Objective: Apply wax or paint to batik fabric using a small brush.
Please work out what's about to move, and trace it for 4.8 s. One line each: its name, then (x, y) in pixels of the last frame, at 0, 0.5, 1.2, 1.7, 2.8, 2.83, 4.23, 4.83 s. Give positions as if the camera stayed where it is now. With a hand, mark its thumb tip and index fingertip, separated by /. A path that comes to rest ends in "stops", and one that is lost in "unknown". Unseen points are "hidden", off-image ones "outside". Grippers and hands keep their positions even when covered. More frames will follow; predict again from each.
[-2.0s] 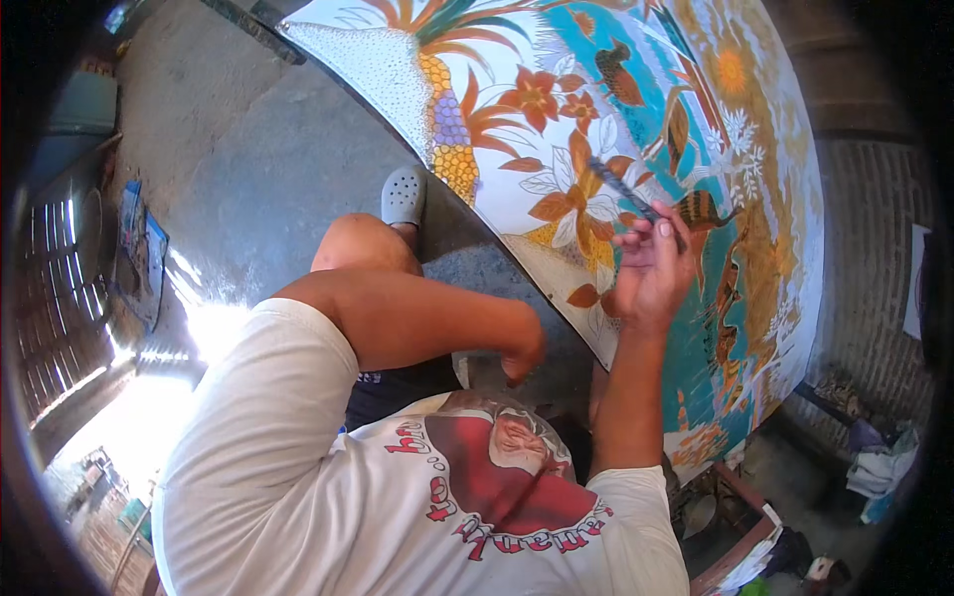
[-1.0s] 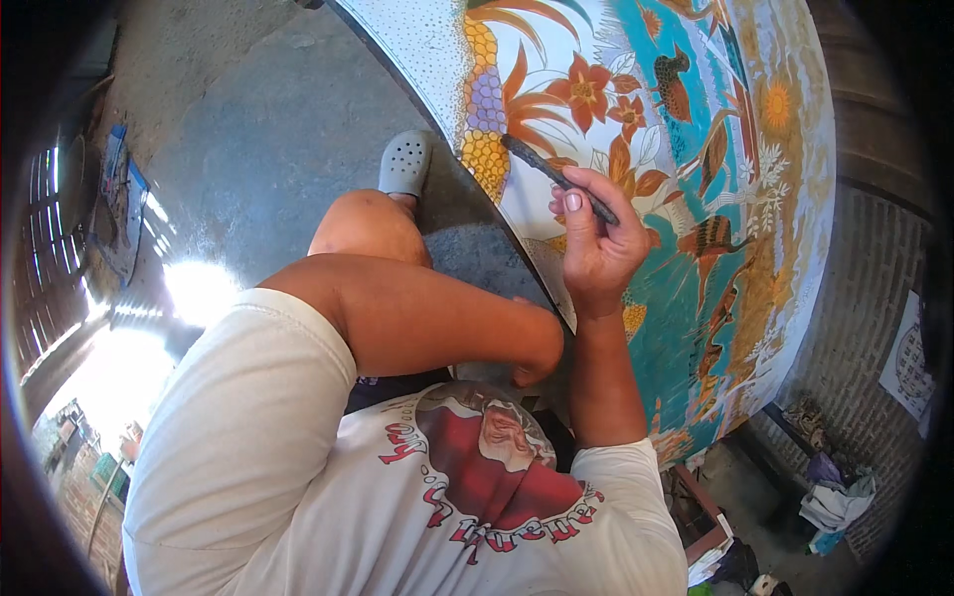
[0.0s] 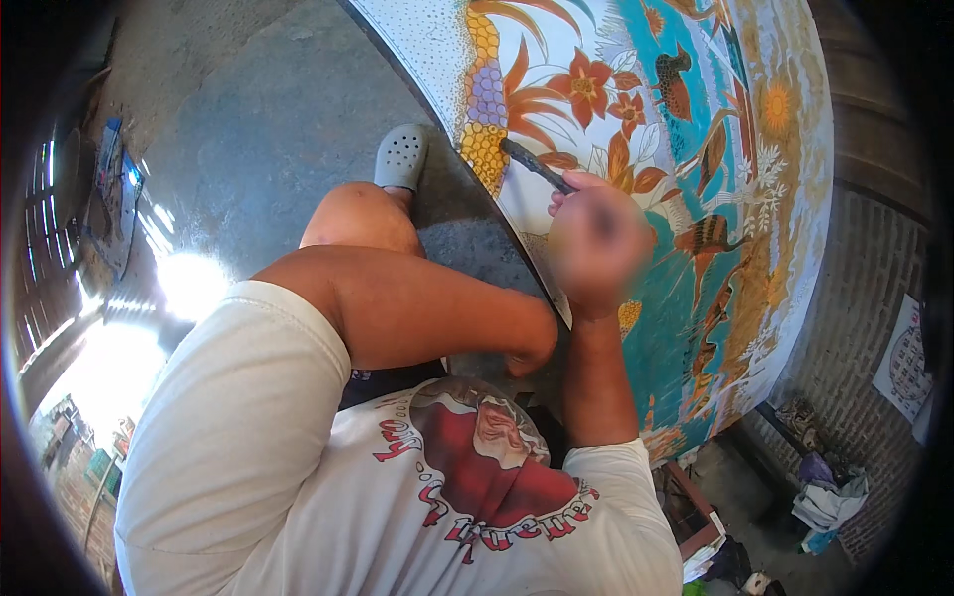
small dark brush: (555, 179) (559, 196) (562, 198) (558, 204) (553, 179) (551, 178) (532, 182) (641, 284)
left hand: (507, 365)/(518, 354) (503, 362)/(513, 355) (500, 359)/(508, 354) (499, 355)/(505, 355) (500, 360)/(512, 355) (500, 360)/(511, 354) (500, 363)/(510, 352) (500, 349)/(490, 318)
right hand: (578, 197)/(576, 175) (570, 210)/(571, 191) (578, 215)/(581, 197) (566, 217)/(568, 200) (557, 196)/(560, 177) (556, 194)/(558, 175) (547, 201)/(549, 183) (694, 328)/(681, 299)

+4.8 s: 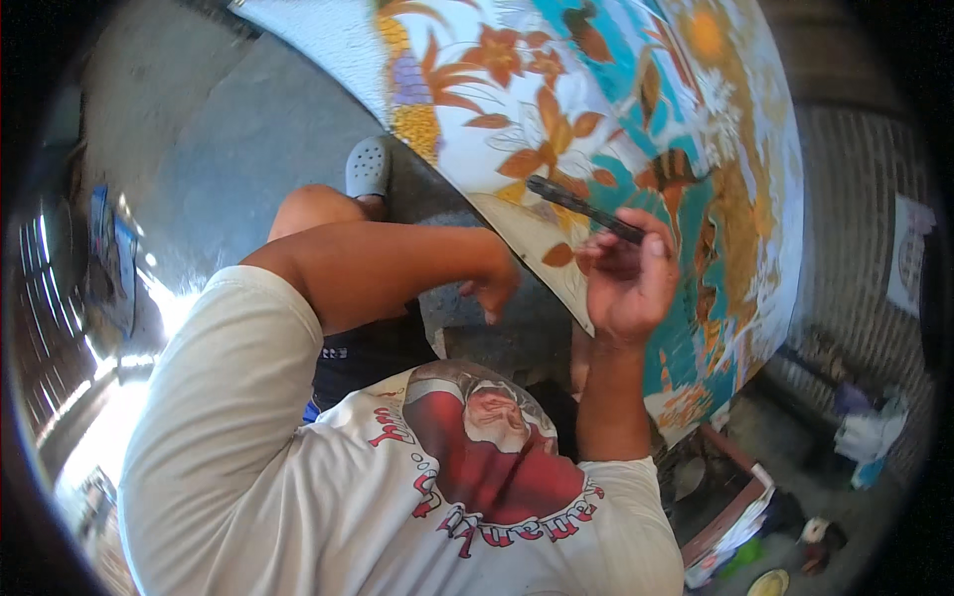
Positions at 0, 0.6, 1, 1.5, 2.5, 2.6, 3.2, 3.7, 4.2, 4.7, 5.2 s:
small dark brush: (589, 210) (620, 480) (519, 499) (543, 472) (676, 253) (631, 203) (494, 103) (485, 120) (481, 120) (477, 116) (466, 124)
left hand: (487, 323)/(473, 298) (450, 277)/(448, 245) (393, 192)/(390, 176) (401, 218)/(392, 196) (478, 284)/(448, 259) (480, 294)/(451, 268) (500, 334)/(493, 310) (502, 339)/(507, 312) stops
right hand: (655, 240)/(634, 214) (623, 497)/(620, 488) (515, 510)/(517, 504) (486, 489)/(490, 490) (710, 292)/(699, 267) (680, 244)/(663, 214) (518, 111)/(509, 94) (506, 133)/(500, 113) (502, 137)/(497, 117) (496, 129)/(491, 110) (484, 138)/(479, 119)

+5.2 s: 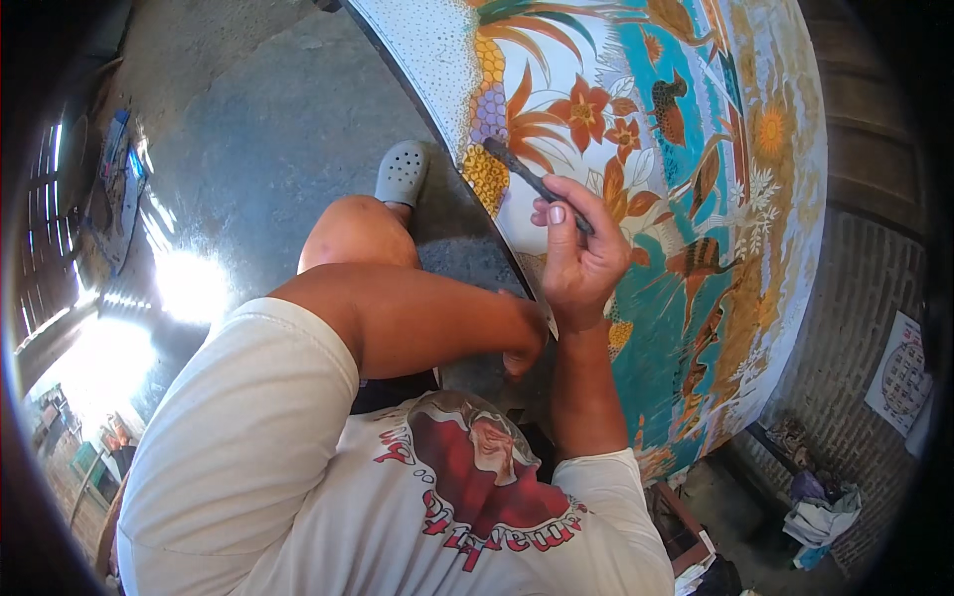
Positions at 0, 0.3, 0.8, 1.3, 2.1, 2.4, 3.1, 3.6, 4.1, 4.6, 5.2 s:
small dark brush: (540, 185) (537, 174) (525, 167) (542, 166) (549, 157) (548, 156) (541, 137) (531, 144) (542, 145) (667, 338) (534, 532)
left hand: (509, 380)/(517, 352) (509, 376)/(517, 349) (509, 379)/(520, 353) (506, 380)/(518, 353) (505, 382)/(518, 353) (507, 381)/(517, 350) (505, 380)/(516, 354) (503, 382)/(520, 348) (501, 379)/(510, 349) (488, 356)/(481, 320) (413, 246)/(404, 207)
right hand: (554, 207)/(555, 184) (557, 195)/(555, 170) (544, 188)/(539, 162) (557, 184)/(557, 163) (563, 181)/(565, 161) (564, 174)/(563, 150) (553, 156)/(554, 135) (544, 164)/(544, 146) (562, 168)/(558, 146) (699, 379)/(692, 357) (532, 544)/(533, 538)

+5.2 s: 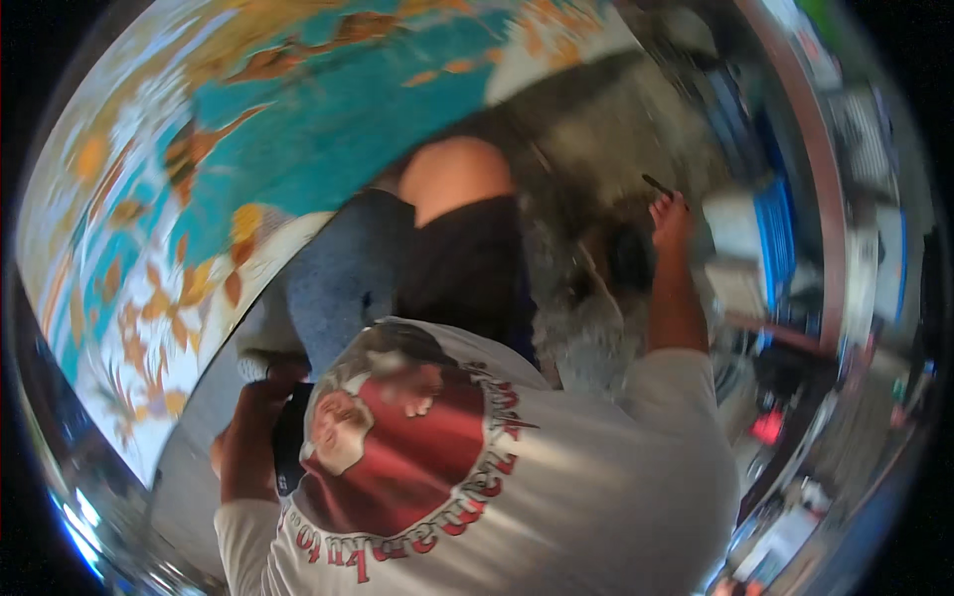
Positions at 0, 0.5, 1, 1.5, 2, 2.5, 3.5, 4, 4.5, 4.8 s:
small dark brush: (660, 188) (635, 264) (593, 187) outside (122, 250) (115, 285) (139, 394) stops
left hand: (285, 379)/(269, 382) (264, 395)/(248, 401) (302, 383)/(286, 385) (293, 339)/(299, 352) (326, 328)/(322, 329) (322, 328)/(323, 311) (323, 321)/(316, 296) (328, 318)/(320, 295) stops
right hand: (678, 195)/(671, 190) (641, 272)/(639, 268) (680, 259)/(665, 260) (487, 9)/(457, 2) (123, 228)/(125, 232) (111, 275)/(110, 273) (138, 389)/(133, 389) stops

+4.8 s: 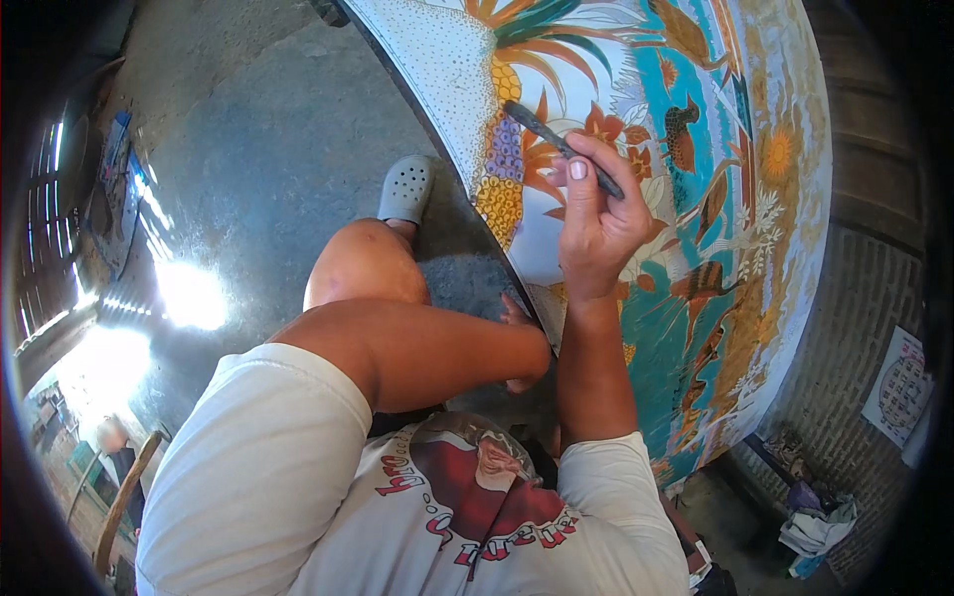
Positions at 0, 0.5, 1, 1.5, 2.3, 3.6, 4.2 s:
small dark brush: (563, 148) (563, 135) (573, 130) (568, 120) (552, 102) (579, 115) (642, 310)
right hand: (576, 160)/(577, 138) (577, 150)/(578, 131) (584, 143)/(585, 125) (580, 135)/(579, 113) (565, 115)/(564, 94) (595, 135)/(597, 108) (695, 345)/(677, 319)

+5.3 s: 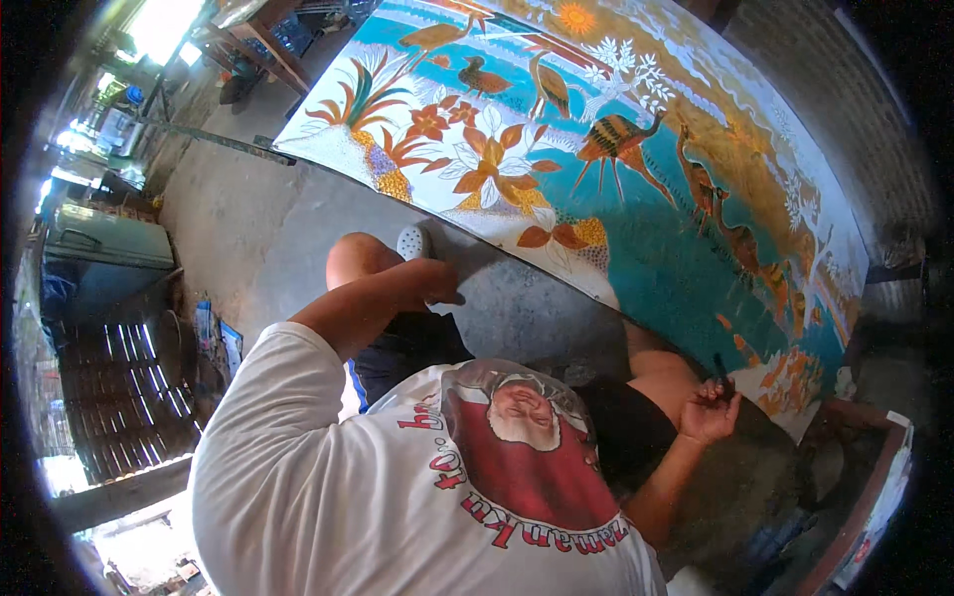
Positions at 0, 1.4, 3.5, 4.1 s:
small dark brush: (723, 377) (720, 373) (642, 540) (629, 539)
left hand: (456, 304)/(443, 298) (506, 235)/(515, 239) (484, 210)/(493, 218) (486, 202)/(494, 219)
right hand: (743, 392)/(731, 377) (739, 385)/(730, 373) (644, 558)/(645, 549) (627, 547)/(626, 543)

